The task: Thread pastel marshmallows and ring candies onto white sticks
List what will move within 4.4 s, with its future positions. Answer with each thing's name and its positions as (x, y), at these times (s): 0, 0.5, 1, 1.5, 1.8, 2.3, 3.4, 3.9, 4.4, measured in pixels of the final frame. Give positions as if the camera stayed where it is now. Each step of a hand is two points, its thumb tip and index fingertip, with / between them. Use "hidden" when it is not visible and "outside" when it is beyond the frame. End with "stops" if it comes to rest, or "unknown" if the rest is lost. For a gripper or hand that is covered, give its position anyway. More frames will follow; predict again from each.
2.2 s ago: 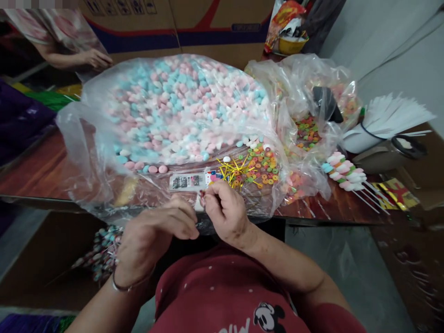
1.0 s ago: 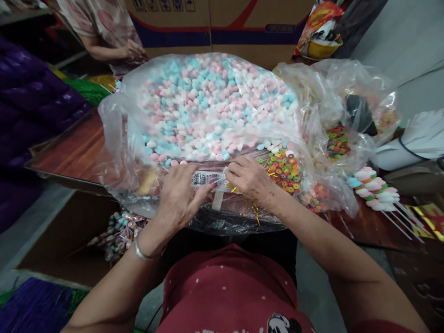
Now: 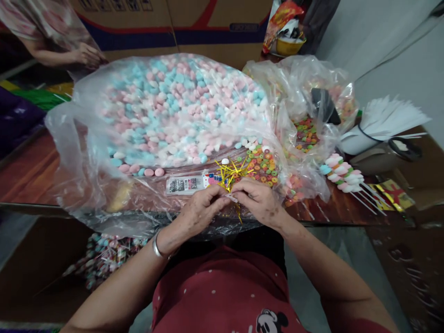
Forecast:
marshmallow skewer with white tip: hidden hidden (345, 179) (305, 183) (262, 195) (256, 206) (251, 211) (241, 217) (239, 218)
clear printed candy wrapper: (228, 197) (229, 224) (233, 211) (228, 208) (221, 212) (214, 218) (211, 225) (205, 247) (229, 230)
left hand: (227, 200)/(224, 206) (234, 208)/(232, 210) (230, 208)/(230, 211) (226, 207)/(227, 213) (224, 208)/(223, 214) (223, 213)/(219, 214) (220, 214)/(217, 220) (230, 224)/(230, 225) (243, 231)/(235, 210)
right hand: (233, 193)/(231, 197) (243, 199)/(245, 209) (348, 184)/(342, 182) (332, 191)/(326, 186) (292, 197)/(283, 194) (286, 202)/(279, 199) (282, 205)/(276, 204) (268, 204)/(262, 205) (252, 202)/(254, 210)

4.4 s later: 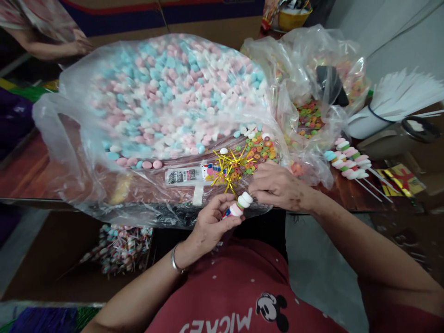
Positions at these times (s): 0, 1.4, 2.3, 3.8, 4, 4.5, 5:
marshmallow skewer with white tip: (237, 207) (227, 214) (225, 217) (226, 215) (226, 214) (217, 232) (215, 229)
clear printed candy wrapper: (228, 219) (218, 224) (222, 224) (223, 220) (223, 219) (215, 236) (214, 234)
left hand: (242, 220)/(234, 199) (231, 227)/(223, 212) (237, 234)/(228, 226) (239, 228)/(227, 224) (236, 225)/(223, 224) (224, 208)/(229, 222) (214, 194)/(219, 206)
right hand: (250, 191)/(253, 199) (241, 196)/(250, 205) (231, 206)/(239, 207) (235, 201)/(245, 203) (235, 202)/(247, 203) (221, 195)/(213, 186) (214, 208)/(219, 202)

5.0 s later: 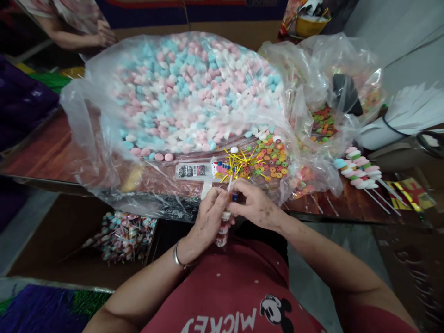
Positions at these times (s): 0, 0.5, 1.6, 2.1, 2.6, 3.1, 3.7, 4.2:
marshmallow skewer with white tip: (224, 225) (218, 227) hidden (214, 224) (230, 223) (230, 221) (214, 236) (231, 183)
clear printed candy wrapper: (223, 229) (216, 230) hidden (213, 227) (228, 226) (229, 225) (211, 236) (231, 183)
gold twist tie: hidden hidden hidden (264, 177) (255, 190) (241, 200) (242, 189) (244, 178)
left hand: (226, 190)/(229, 203) (230, 204)/(230, 210) (236, 232)/(238, 237) (226, 203)/(222, 211) (243, 201)/(238, 206) (242, 197)/(236, 201) (235, 239)/(241, 237) (240, 198)/(246, 195)
right hand: (225, 204)/(229, 198) (231, 209)/(229, 206) (241, 226)/(248, 237) (264, 192)/(267, 199) (258, 186)/(255, 191) (242, 200)/(242, 210) (238, 235)/(240, 232) (249, 172)/(243, 178)

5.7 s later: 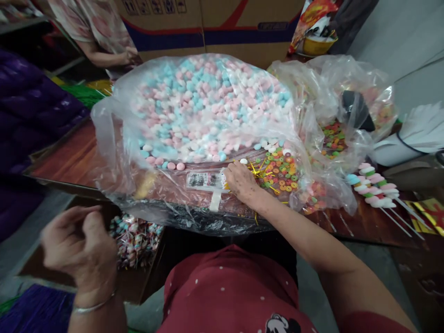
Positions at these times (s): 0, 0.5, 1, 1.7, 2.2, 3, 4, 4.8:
marshmallow skewer with blue tip: (366, 192) (366, 192) (366, 192) (366, 192) (366, 192) (272, 205) (261, 210) (249, 223)
clear printed candy wrapper: (208, 180) (223, 181) (245, 199) (245, 212) (247, 215) (228, 212) (220, 225) (232, 231)
right hand: (227, 175)/(226, 178) (236, 192)/(231, 188) (252, 196)/(253, 202) (273, 205)/(270, 208) (389, 220)/(385, 221) (315, 210)/(306, 208) (302, 208)/(294, 207) (277, 215)/(275, 219)

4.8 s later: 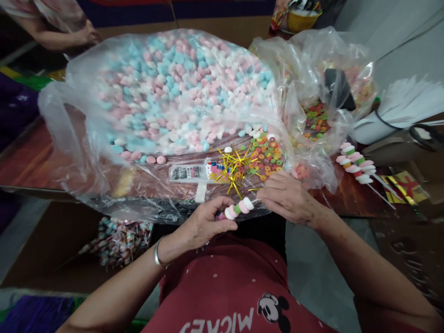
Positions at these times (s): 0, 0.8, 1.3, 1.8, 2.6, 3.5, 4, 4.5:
marshmallow skewer with blue tip: (236, 210) (229, 219) (227, 217) (223, 225) (228, 223) (226, 221) (223, 222) (221, 227)
clear printed candy wrapper: (219, 219) (217, 230) (214, 225) (216, 230) (221, 226) (224, 225) (220, 227) (217, 231)
left hand: (238, 225)/(235, 210) (223, 240)/(218, 232) (220, 228)/(217, 222) (228, 236)/(224, 228) (240, 236)/(234, 207) (234, 231)/(230, 221) (235, 251)/(227, 232) (234, 247)/(227, 230)
right hand: (260, 198)/(260, 203) (250, 198)/(256, 206) (249, 202)/(257, 211) (240, 213)/(245, 217) (241, 210)/(248, 218) (234, 210)/(242, 212) (239, 205)/(242, 206) (238, 207)/(242, 209)

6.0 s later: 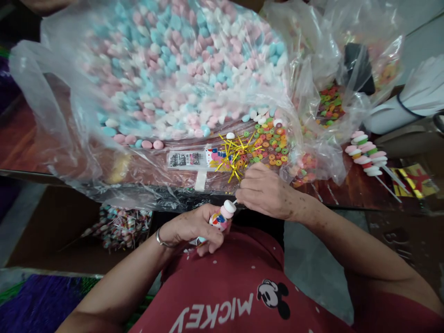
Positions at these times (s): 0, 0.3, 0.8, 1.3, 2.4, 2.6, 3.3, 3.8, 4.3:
marshmallow skewer with blue tip: (217, 223) (216, 224) (225, 211) (225, 212) (219, 218) (221, 216) (208, 236) (204, 241) hidden
clear printed candy wrapper: (214, 227) (214, 228) (225, 213) (224, 214) (219, 221) (220, 220) (207, 238) (202, 243) (234, 211)
left hand: (225, 242)/(220, 233) (228, 239)/(224, 230) (240, 219)/(234, 205) (237, 224)/(228, 219) (219, 187)/(221, 199) unknown
right hand: (237, 198)/(241, 200) (236, 206)/(240, 207) (232, 199)/(241, 205) (233, 202)/(241, 205) (221, 200)/(224, 189) (224, 195)/(230, 199) (232, 214)/(224, 216) (236, 221)/(228, 218) (243, 204)/(246, 210)

